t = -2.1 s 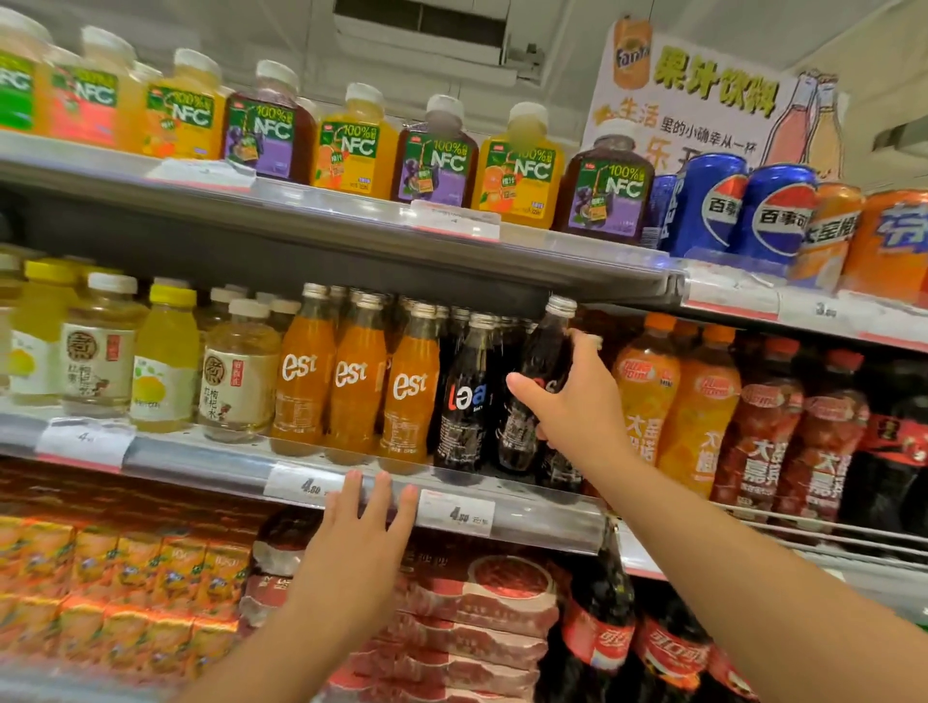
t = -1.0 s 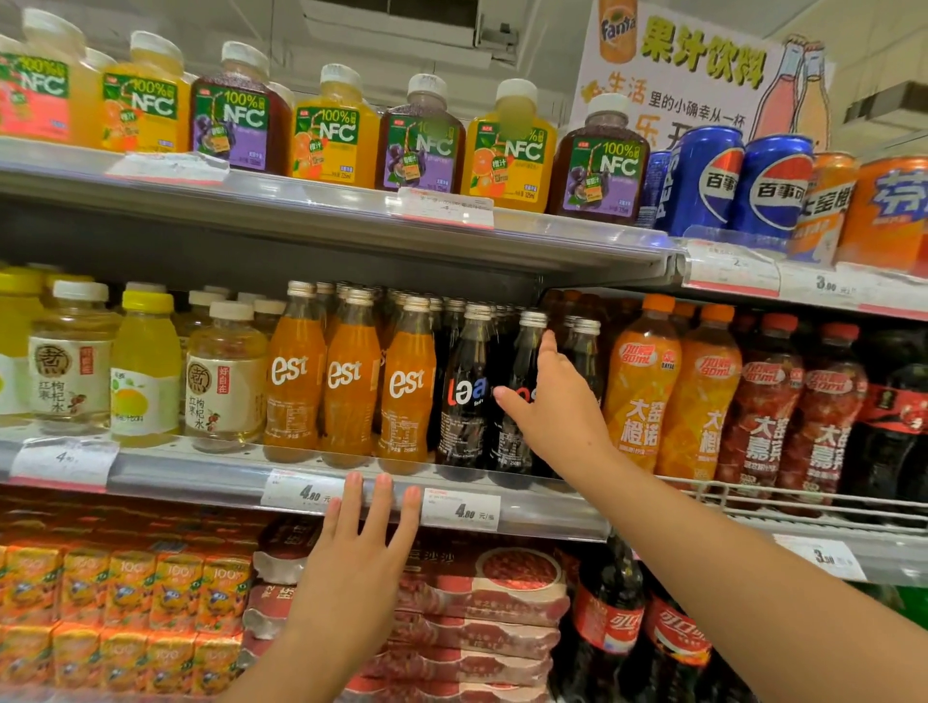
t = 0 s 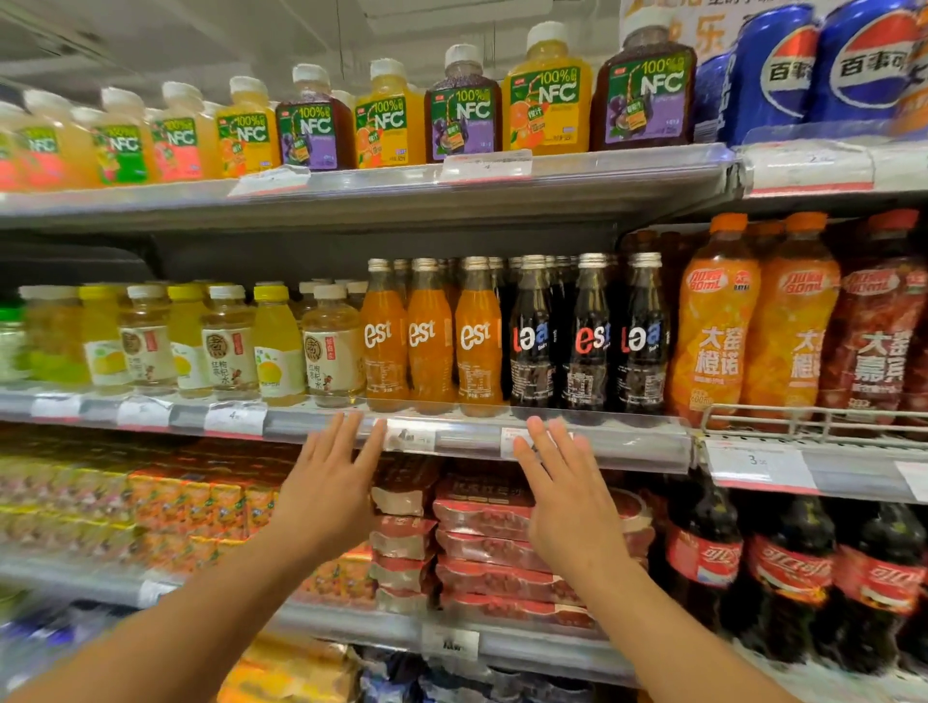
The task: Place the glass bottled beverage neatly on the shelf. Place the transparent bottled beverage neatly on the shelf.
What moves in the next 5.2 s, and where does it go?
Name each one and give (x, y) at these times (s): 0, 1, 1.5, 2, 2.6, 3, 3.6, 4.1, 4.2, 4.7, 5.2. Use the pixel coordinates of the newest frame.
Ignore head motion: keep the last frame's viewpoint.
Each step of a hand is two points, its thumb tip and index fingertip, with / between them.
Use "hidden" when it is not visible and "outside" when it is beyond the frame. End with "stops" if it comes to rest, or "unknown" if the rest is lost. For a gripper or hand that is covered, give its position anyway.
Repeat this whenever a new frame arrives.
clear goji drink bottle with white cap: (148, 341) (148, 341) (148, 341) (148, 341) (148, 341) (140, 346) (117, 345) (39, 341) (3, 358) outside outside
yellow juice bottle with yellow cap: (278, 345) (278, 345) (278, 345) (278, 345) (278, 345) (312, 352) (294, 347) (162, 318) (117, 335) (90, 327) (153, 338)
left hand: (353, 488)/(379, 409) (277, 490)/(294, 415) (142, 467)/(160, 398) (135, 469)/(163, 406) (122, 298)/(126, 254) (144, 300)/(149, 275) (126, 313)/(126, 302) (31, 314)/(33, 290) outside outside outside
right hand: (548, 520)/(523, 446) (361, 482)/(350, 406) (356, 485)/(358, 408) (231, 460)/(244, 403) (233, 313)/(245, 286) (255, 292)/(292, 278) (246, 303)/(276, 274) (78, 278)/(123, 256) (25, 293)/(74, 274) (10, 288)/(54, 268) (96, 294)/(125, 290)

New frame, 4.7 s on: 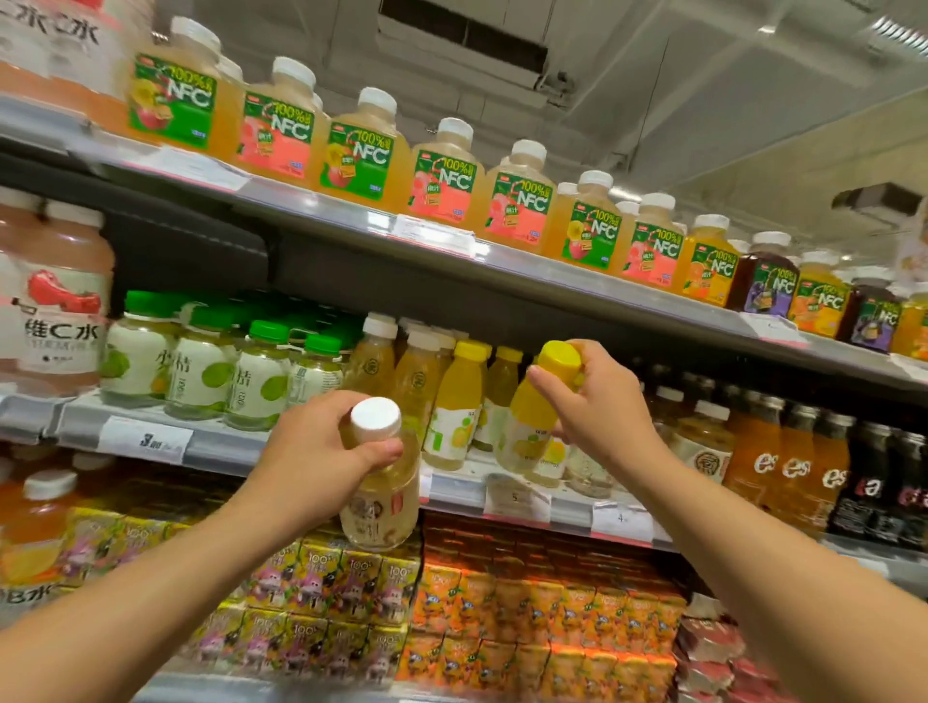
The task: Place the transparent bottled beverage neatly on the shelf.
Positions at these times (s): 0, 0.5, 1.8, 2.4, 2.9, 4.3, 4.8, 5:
clear goji drink bottle with white cap: (380, 478) (375, 494) (477, 570) (673, 561) (757, 474) (653, 444) stops
yellow juice bottle with yellow cap: (536, 409) (514, 413) (490, 413) stops
left hand: (401, 442)/(391, 409) (405, 453)/(394, 427) (521, 503)/(495, 505) (718, 681)/(664, 571) (693, 557)/(640, 472) (585, 542)/(556, 499) (587, 543)/(550, 509) (603, 532)/(561, 529)
right hand: (532, 365)/(553, 345) (511, 363)/(528, 362) (424, 620)/(498, 504) (668, 605)/(698, 518) (747, 474)/(777, 433) (633, 447)/(676, 377) (700, 574)/(696, 519) (716, 596)/(695, 523)

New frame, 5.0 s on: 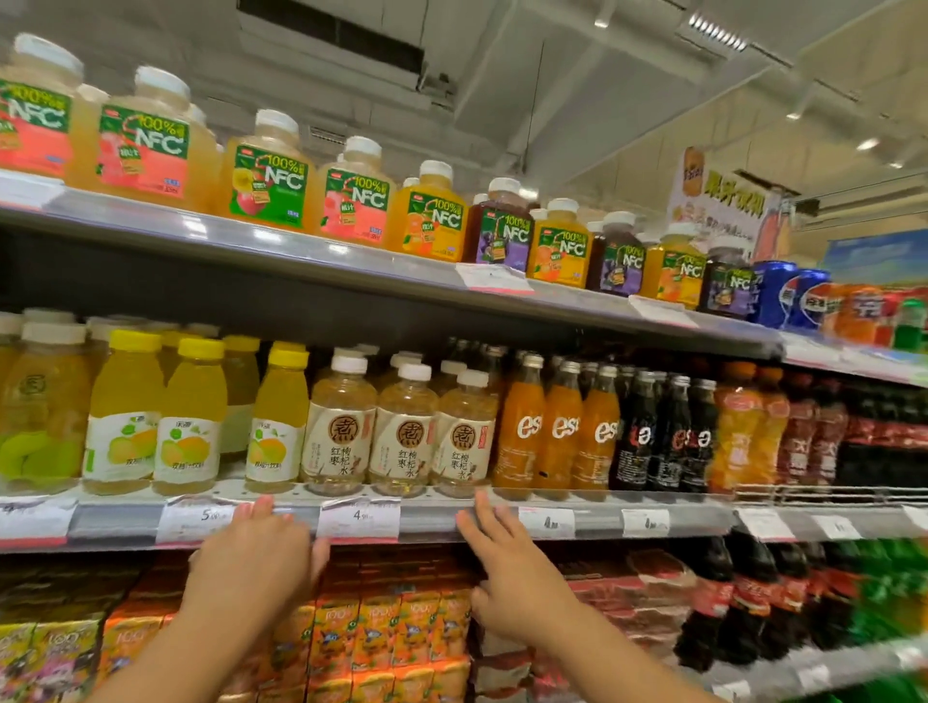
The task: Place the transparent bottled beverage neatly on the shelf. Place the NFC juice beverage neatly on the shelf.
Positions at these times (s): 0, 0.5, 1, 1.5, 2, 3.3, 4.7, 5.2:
left hand: (328, 535)/(291, 541) (538, 451)/(532, 460) (551, 368)/(576, 322) (577, 346)/(592, 292) (611, 339)/(631, 274) (601, 352)/(632, 284) stops
right hand: (473, 584)/(460, 505) (619, 493)/(600, 442) (646, 334)/(642, 312) (644, 356)/(641, 300) (700, 362)/(693, 323) (665, 286)/(684, 259) (668, 230)/(682, 205) (671, 280)/(692, 245)

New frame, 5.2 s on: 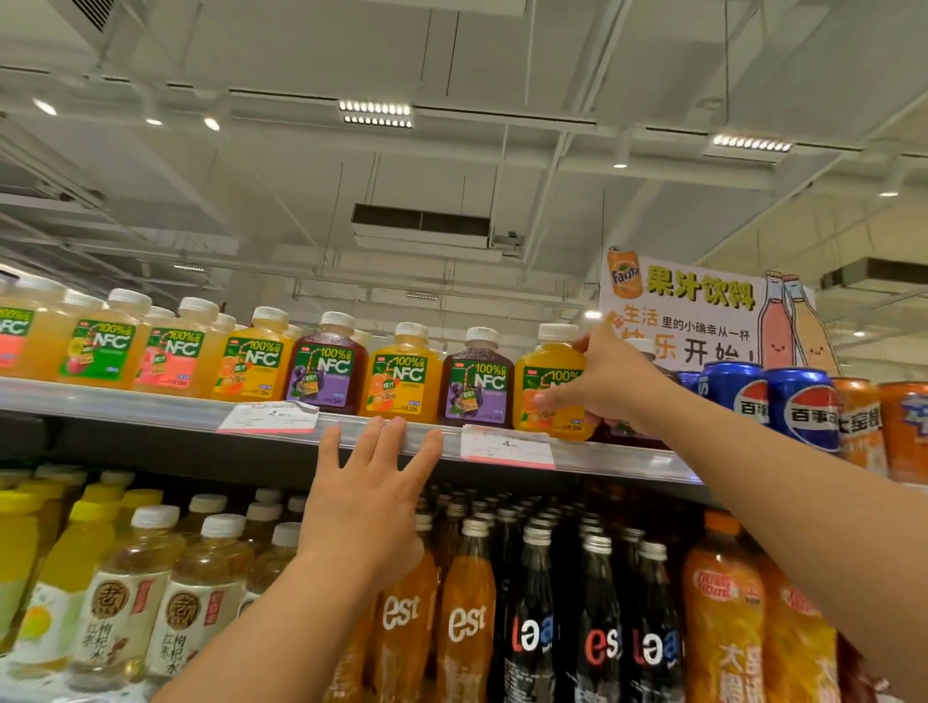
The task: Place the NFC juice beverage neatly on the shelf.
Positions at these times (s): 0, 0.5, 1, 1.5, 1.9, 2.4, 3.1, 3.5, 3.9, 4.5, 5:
orange NFC juice bottle: (557, 386) (560, 401) (480, 460) (521, 469) (517, 501) (502, 550) (207, 556) (150, 480) (292, 338) (389, 376) (404, 373)
purple grape NFC juice bottle: (326, 365) (326, 365) (326, 365) (331, 364) (325, 357) (211, 339) outside outside (74, 435) (93, 423) (78, 419)
left hand: (420, 507)/(438, 415) (411, 504)/(440, 418) (317, 350)/(330, 297) (350, 374)/(325, 305) (342, 381)/(329, 315) (252, 387)/(228, 292) outside/(13, 375) outside (90, 454)/(123, 402) (101, 440)/(138, 397) (86, 436)/(129, 395)
right hand: (529, 401)/(569, 354) (528, 414)/(571, 359) (419, 482)/(492, 414) (452, 495)/(531, 412) (438, 532)/(524, 446) (413, 604)/(507, 471) (59, 623)/(247, 482) outside/(166, 402) (202, 351)/(295, 292) (309, 356)/(334, 355) (312, 388)/(357, 334)

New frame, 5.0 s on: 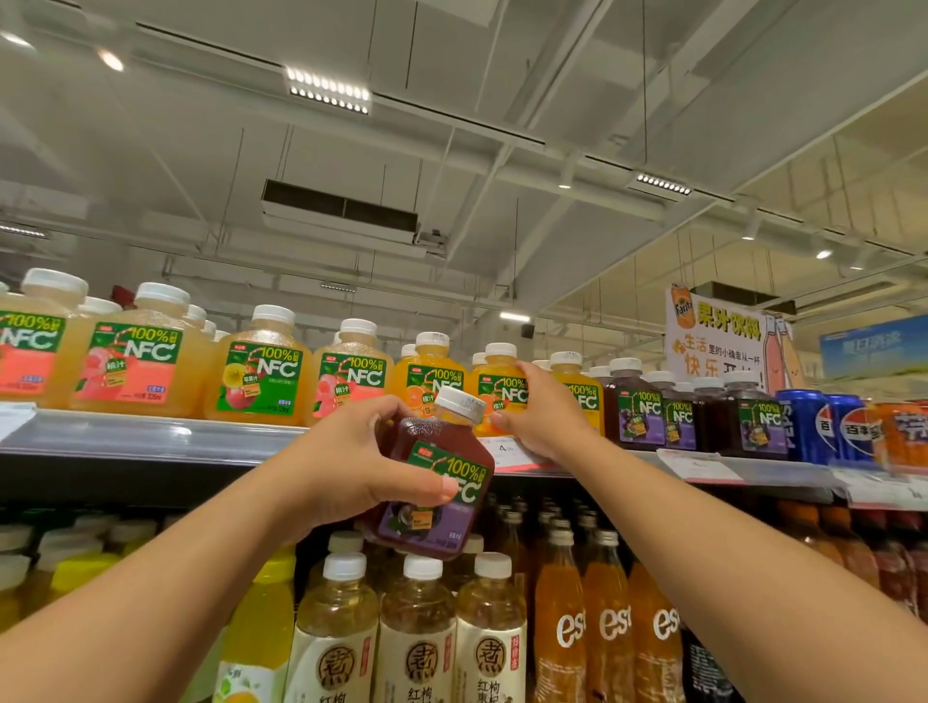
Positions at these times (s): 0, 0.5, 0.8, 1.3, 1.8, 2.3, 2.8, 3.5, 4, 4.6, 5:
purple grape NFC juice bottle: (429, 477) (433, 483) (439, 525) outside outside outside (724, 412) (690, 412) stops
left hand: (459, 495)/(431, 443) (461, 505)/(438, 446) (461, 543)/(463, 461) (494, 545)/(498, 467) (743, 602)/(728, 537) (685, 539)/(679, 448) (698, 520)/(679, 449) (652, 545)/(656, 473) (647, 538)/(674, 456) (430, 521)/(441, 401) (363, 559)/(391, 433)
right hand: (487, 416)/(515, 360) (447, 414)/(444, 416) (440, 435)/(463, 477) (833, 606)/(823, 609) outside outside (727, 362)/(730, 381) (692, 436)/(687, 353) (715, 488)/(682, 456) (689, 508)/(681, 456) (490, 526)/(485, 431)

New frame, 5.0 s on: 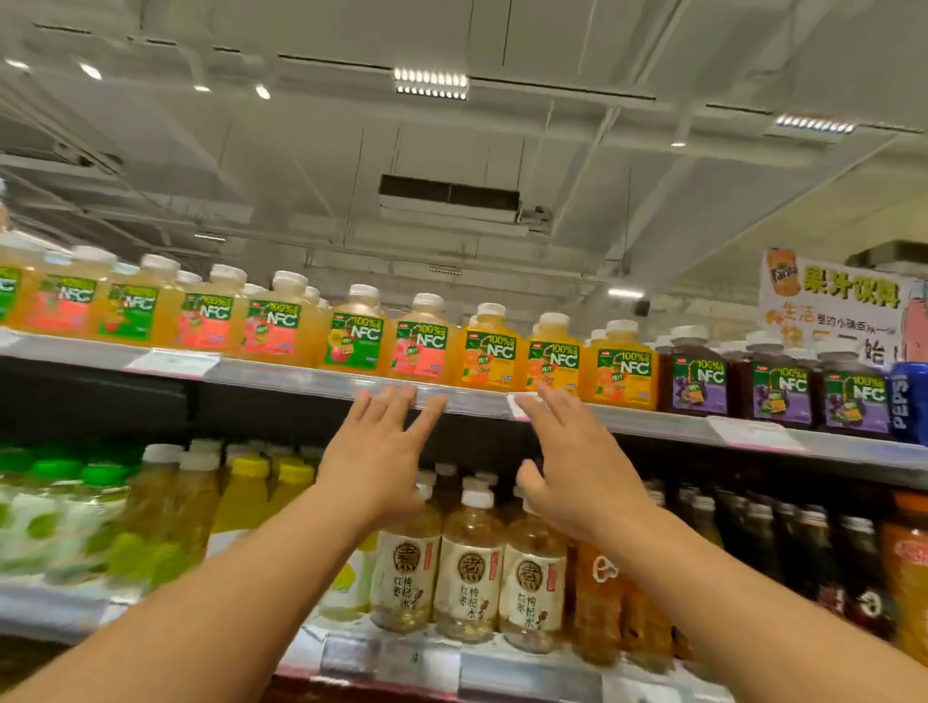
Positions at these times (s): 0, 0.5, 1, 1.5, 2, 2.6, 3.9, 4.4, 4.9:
green-label yellow NFC juice bottle: (355, 332) (355, 332) (355, 332) (355, 332) (355, 332) (352, 329) (167, 407) outside outside
left hand: (419, 475)/(442, 382) (288, 502)/(321, 414) (213, 430)/(235, 347) (159, 431)/(177, 353) (165, 427)/(181, 347) (155, 428)/(177, 345) outside/(28, 391) outside/(13, 254) (65, 314)/(72, 267)
right hand: (516, 459)/(516, 383) (443, 468)/(455, 402) (398, 436)/(417, 379) (320, 464)/(335, 401) (341, 324)/(359, 308) (321, 339)/(376, 299) (105, 425)/(198, 369) outside/(33, 360) outside

